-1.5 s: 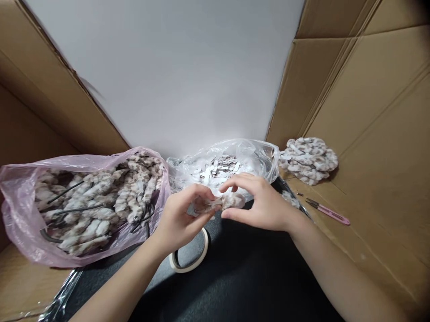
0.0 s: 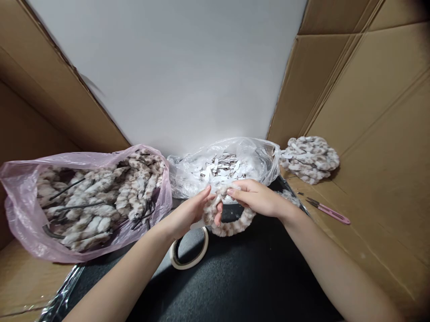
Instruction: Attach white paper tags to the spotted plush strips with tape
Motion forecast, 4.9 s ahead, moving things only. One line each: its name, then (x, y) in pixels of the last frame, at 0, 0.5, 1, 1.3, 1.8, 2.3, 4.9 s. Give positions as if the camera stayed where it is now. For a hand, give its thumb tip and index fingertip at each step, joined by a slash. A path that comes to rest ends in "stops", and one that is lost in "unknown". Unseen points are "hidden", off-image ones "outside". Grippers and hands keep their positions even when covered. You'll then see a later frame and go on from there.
spotted plush strip: (228, 225) (233, 230) (241, 211) (234, 207) (225, 202) (226, 194) hidden
left hand: (213, 185)/(222, 214) (220, 192)/(212, 212) (212, 185)/(238, 203) (226, 197)/(232, 218) (217, 201)/(205, 217) (220, 200)/(212, 209) (225, 237)/(229, 221)
right hand: (224, 191)/(237, 202) (225, 191)/(242, 201) (243, 163)/(252, 176) (249, 159)/(255, 177) (225, 196)/(237, 205) (232, 197)/(236, 203) (195, 310)/(185, 271)

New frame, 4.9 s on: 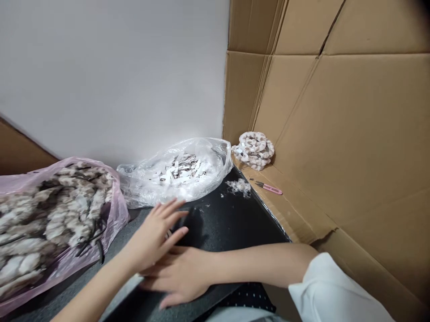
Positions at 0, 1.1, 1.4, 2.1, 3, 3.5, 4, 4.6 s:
spotted plush strip with black cord: hidden hidden hidden (62, 225) hidden hidden hidden (79, 204)
left hand: (187, 231)/(191, 216) (136, 239)/(140, 233) (90, 234)/(81, 231) (96, 206)/(84, 206) (177, 225)/(181, 221) (84, 206)/(85, 197) (85, 206)/(93, 199) (92, 198)/(87, 197)
right hand: (163, 303)/(150, 274) (202, 255)/(193, 227) (233, 213)/(225, 199) (241, 212)/(239, 216) (199, 202)/(199, 206) (257, 187)/(253, 187) (261, 198)/(258, 199) (247, 185)/(244, 184)

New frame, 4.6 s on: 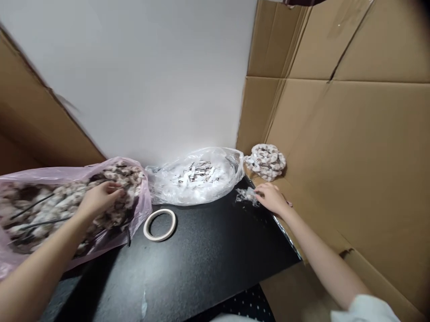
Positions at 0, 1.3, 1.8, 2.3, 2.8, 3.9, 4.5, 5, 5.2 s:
spotted plush strip with black cord: (116, 195) (95, 177) (99, 178) (164, 228) (201, 205) (197, 191) (185, 199) (175, 209) (172, 211)
left hand: (126, 191)/(121, 190) (64, 148)/(49, 138) (67, 131)/(63, 127) (134, 161)/(136, 153) (135, 152)/(146, 149) (201, 182)/(207, 194) (197, 179)/(200, 192) (188, 173)/(189, 187) (185, 173)/(184, 187)
right hand: (256, 195)/(253, 193) (249, 181)/(247, 178) (187, 207)/(181, 193) (134, 181)/(133, 189) (176, 166)/(177, 175) (209, 146)/(206, 153) (192, 155)/(192, 160) (181, 159)/(183, 165) (179, 163)/(180, 168)

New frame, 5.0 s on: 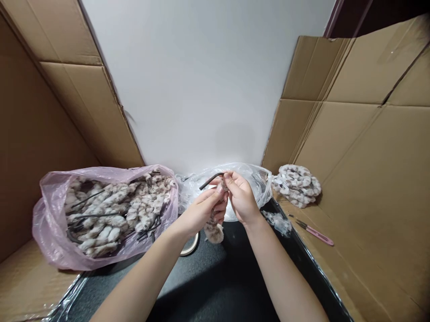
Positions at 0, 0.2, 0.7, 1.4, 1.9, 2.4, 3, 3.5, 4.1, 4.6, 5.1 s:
spotted plush strip with black cord: (215, 224) (213, 226) (203, 230) (199, 237) (196, 240) (194, 242) (192, 245) (193, 244) (193, 244) (192, 246) (190, 250)
left hand: (227, 187)/(225, 202) (225, 187)/(220, 200) (221, 186)/(213, 200) (226, 199)/(214, 214) (226, 201)/(215, 216) (226, 202)/(216, 216) (226, 202)/(213, 216) (226, 202)/(214, 216) (225, 201)/(216, 214) (225, 202)/(215, 216) (227, 204)/(215, 218)
right hand: (223, 172)/(221, 178) (220, 176)/(218, 180) (216, 180)/(215, 186) (226, 192)/(225, 192) (223, 199)/(221, 199) (227, 198)/(228, 196) (232, 198)/(231, 193) (228, 196)/(229, 193) (227, 193)/(228, 191) (225, 198)/(225, 198) (221, 202)/(219, 204)

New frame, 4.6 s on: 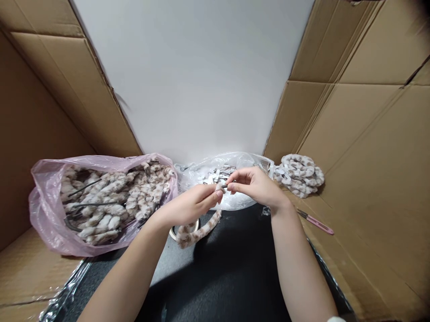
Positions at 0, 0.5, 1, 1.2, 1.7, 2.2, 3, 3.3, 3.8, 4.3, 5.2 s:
spotted plush strip with black cord: (191, 236) (189, 240) (188, 240) (188, 240) (186, 240) (185, 240) (166, 191) (180, 195) (163, 187) (171, 195) (203, 189)
left hand: (226, 192)/(215, 206) (227, 194)/(215, 208) (227, 194)/(214, 208) (227, 194)/(215, 208) (224, 190)/(212, 205) (224, 191)/(212, 205) (122, 144)/(128, 163) (149, 148)/(153, 166) (115, 141)/(118, 164) (135, 143)/(138, 159) (207, 198)/(205, 197)
right hand: (226, 188)/(226, 188) (221, 192)/(219, 194) (228, 188)/(228, 186) (225, 190)/(225, 188) (226, 186)/(224, 184) (224, 190)/(219, 190) (162, 236)/(169, 220) (161, 218)/(171, 201) (172, 210)/(180, 213) (180, 238)/(179, 223) (222, 196)/(219, 192)

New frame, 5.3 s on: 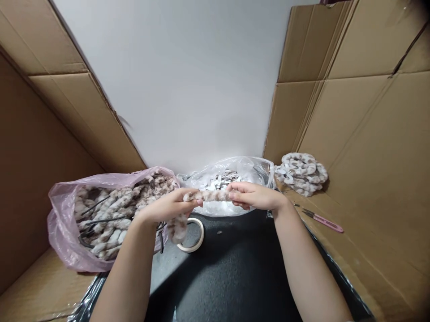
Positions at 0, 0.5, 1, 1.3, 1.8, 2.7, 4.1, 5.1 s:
spotted plush strip with black cord: (202, 196) (201, 202) (219, 179) (235, 170) (233, 163) (220, 210) (214, 208) (214, 209)
left hand: (203, 203)/(202, 205) (211, 202)/(211, 206) (198, 201)/(191, 218) (180, 199)/(175, 216) (163, 178)/(154, 198) (225, 190)/(224, 196) (217, 183)/(215, 196) (217, 183)/(211, 196)
right hand: (224, 198)/(226, 200) (217, 200)/(225, 208) (265, 155)/(268, 166) (294, 149)/(302, 160) (304, 148)/(308, 165) (224, 182)/(224, 180) (217, 193)/(219, 186) (219, 192)/(222, 183)

